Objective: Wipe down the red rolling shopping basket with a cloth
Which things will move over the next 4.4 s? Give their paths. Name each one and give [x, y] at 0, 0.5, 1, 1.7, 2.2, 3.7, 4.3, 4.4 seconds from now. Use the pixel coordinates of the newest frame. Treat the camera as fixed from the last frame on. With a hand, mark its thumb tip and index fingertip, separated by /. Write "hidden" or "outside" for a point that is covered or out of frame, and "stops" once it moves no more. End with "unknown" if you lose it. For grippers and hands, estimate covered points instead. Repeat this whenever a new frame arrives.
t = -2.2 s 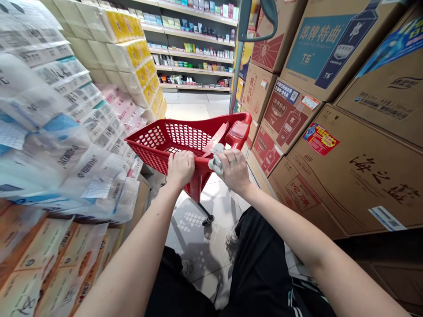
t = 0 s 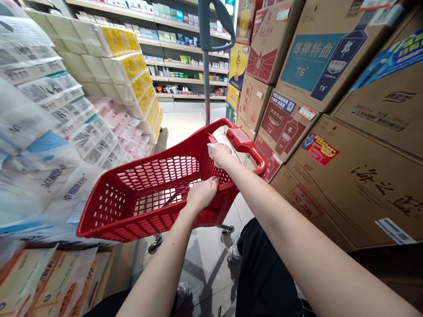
red rolling shopping basket: [173, 187] [171, 190] [182, 183] [185, 178] [181, 177] [185, 173] stops
light grey cloth: hidden [205, 143] [215, 152] [235, 169] [239, 168] [204, 179] stops
left hand: [215, 179]/[218, 183] [216, 182]/[217, 188] [215, 177]/[216, 184] [217, 170]/[217, 178] [215, 170]/[214, 177] [197, 179]/[194, 186] stops

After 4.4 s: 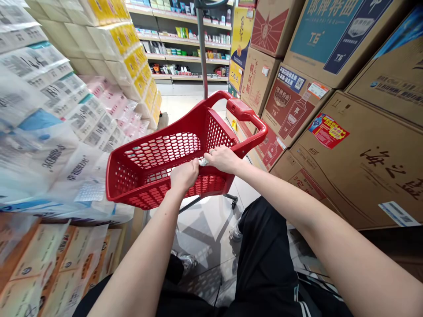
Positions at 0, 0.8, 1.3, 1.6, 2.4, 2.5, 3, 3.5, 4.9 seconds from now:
red rolling shopping basket: [185, 155] [192, 153] [194, 154] [195, 152] stops
light grey cloth: [204, 162] [202, 166] [229, 150] [195, 172] [240, 146] [239, 145] [214, 169] [242, 150] [218, 166]
left hand: [197, 160]/[195, 169] [189, 171]/[186, 179] stops
right hand: [207, 161]/[210, 159] [206, 165]/[206, 165] [231, 149]/[231, 149] [201, 171]/[196, 168] [238, 160]/[231, 154] [237, 160]/[230, 155] [213, 177]/[206, 172] [243, 155]/[239, 149] [219, 172]/[215, 168]

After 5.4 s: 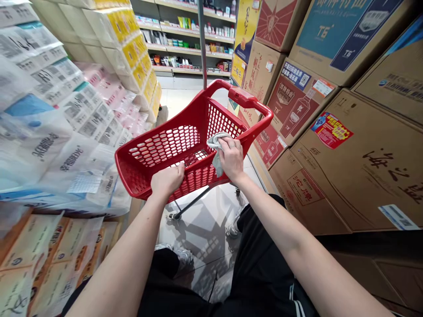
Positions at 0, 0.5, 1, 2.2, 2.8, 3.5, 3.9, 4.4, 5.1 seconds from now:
red rolling shopping basket: [192, 145] [192, 146] [192, 146] hidden [193, 148] [194, 148] [195, 149] [195, 148] [199, 140]
light grey cloth: [217, 147] [193, 168] [225, 149] [190, 171] [189, 167] [209, 159] [189, 171] [208, 160] [194, 172]
right hand: [219, 151]/[217, 142] [196, 168]/[190, 161] [225, 149]/[224, 143] [194, 172]/[183, 164] [193, 168]/[191, 165] [214, 160]/[212, 156] [198, 173]/[195, 169] [207, 162]/[204, 156] [197, 179]/[190, 174]

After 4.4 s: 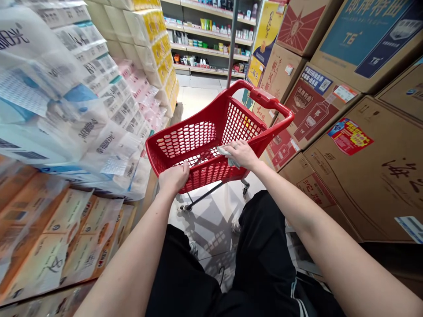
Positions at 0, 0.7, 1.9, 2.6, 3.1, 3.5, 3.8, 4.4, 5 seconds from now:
red rolling shopping basket: [215, 142] [218, 134] [220, 136] [221, 136] [223, 136] stops
light grey cloth: [226, 154] [213, 164] [246, 152] [252, 136] [225, 153] [229, 156] [242, 151] [233, 153] [227, 160]
left hand: [187, 163]/[185, 174] [205, 158]/[201, 167] [209, 160]/[205, 170] [211, 161]/[207, 172] [216, 161]/[213, 170] [205, 167]/[200, 171] [208, 166]/[201, 175] [206, 168]/[200, 173] [210, 167]/[203, 174]
right hand: [226, 155]/[223, 149] [215, 170]/[209, 165] [247, 150]/[242, 144] [248, 131]/[248, 133] [223, 151]/[226, 154] [223, 147]/[228, 152] [225, 143]/[227, 148] [220, 147]/[223, 153] [220, 167]/[220, 160]

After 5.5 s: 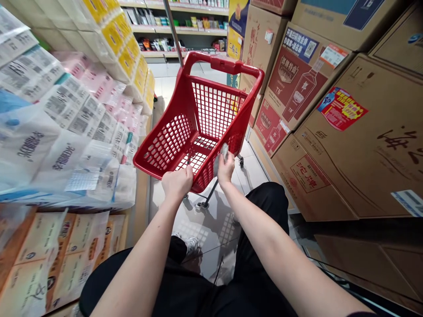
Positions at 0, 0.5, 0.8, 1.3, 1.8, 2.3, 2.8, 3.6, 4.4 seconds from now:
light grey cloth: [223, 154] [210, 171] [206, 170] [211, 171] [209, 171] [206, 174] [200, 179] [197, 184] [197, 164]
left hand: [190, 166]/[187, 176] [188, 168]/[185, 176] [183, 170]/[181, 176] [181, 171]/[179, 176] [181, 169]/[179, 178] [180, 170]/[178, 177] [180, 173]/[180, 173] [178, 172]/[179, 172] [177, 169]/[178, 173]
right hand: [223, 155]/[226, 149] [212, 175]/[206, 169] [209, 173]/[204, 171] [212, 171]/[207, 169] [211, 171]/[205, 168] [206, 176]/[202, 175] [201, 182]/[197, 182] [199, 189]/[196, 184] [198, 166]/[193, 160]

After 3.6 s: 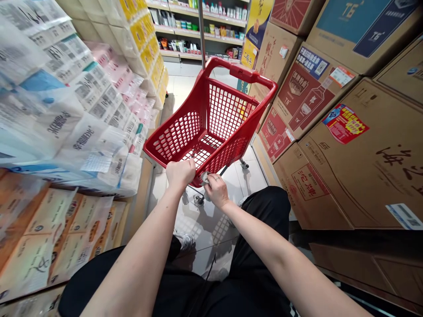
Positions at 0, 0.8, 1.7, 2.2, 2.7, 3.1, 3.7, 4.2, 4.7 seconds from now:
red rolling shopping basket: [209, 127] [209, 127] [205, 132] [203, 132] [202, 134] [202, 134] [198, 134] stops
light grey cloth: [205, 178] [209, 159] [215, 150] [218, 156] [223, 147] [207, 174] [213, 157] [201, 174] [204, 177]
left hand: [191, 164]/[189, 165] [190, 161]/[188, 166] [210, 168]/[204, 177] [191, 169]/[187, 176] [195, 169]/[192, 178] [192, 170]/[190, 175] stops
right hand: [207, 183]/[204, 178] [209, 160]/[206, 154] [212, 148]/[215, 147] [215, 159]/[213, 157] [224, 151]/[219, 149] [210, 178]/[205, 175] [211, 156]/[211, 157] [202, 176]/[203, 175] [200, 175]/[201, 170]

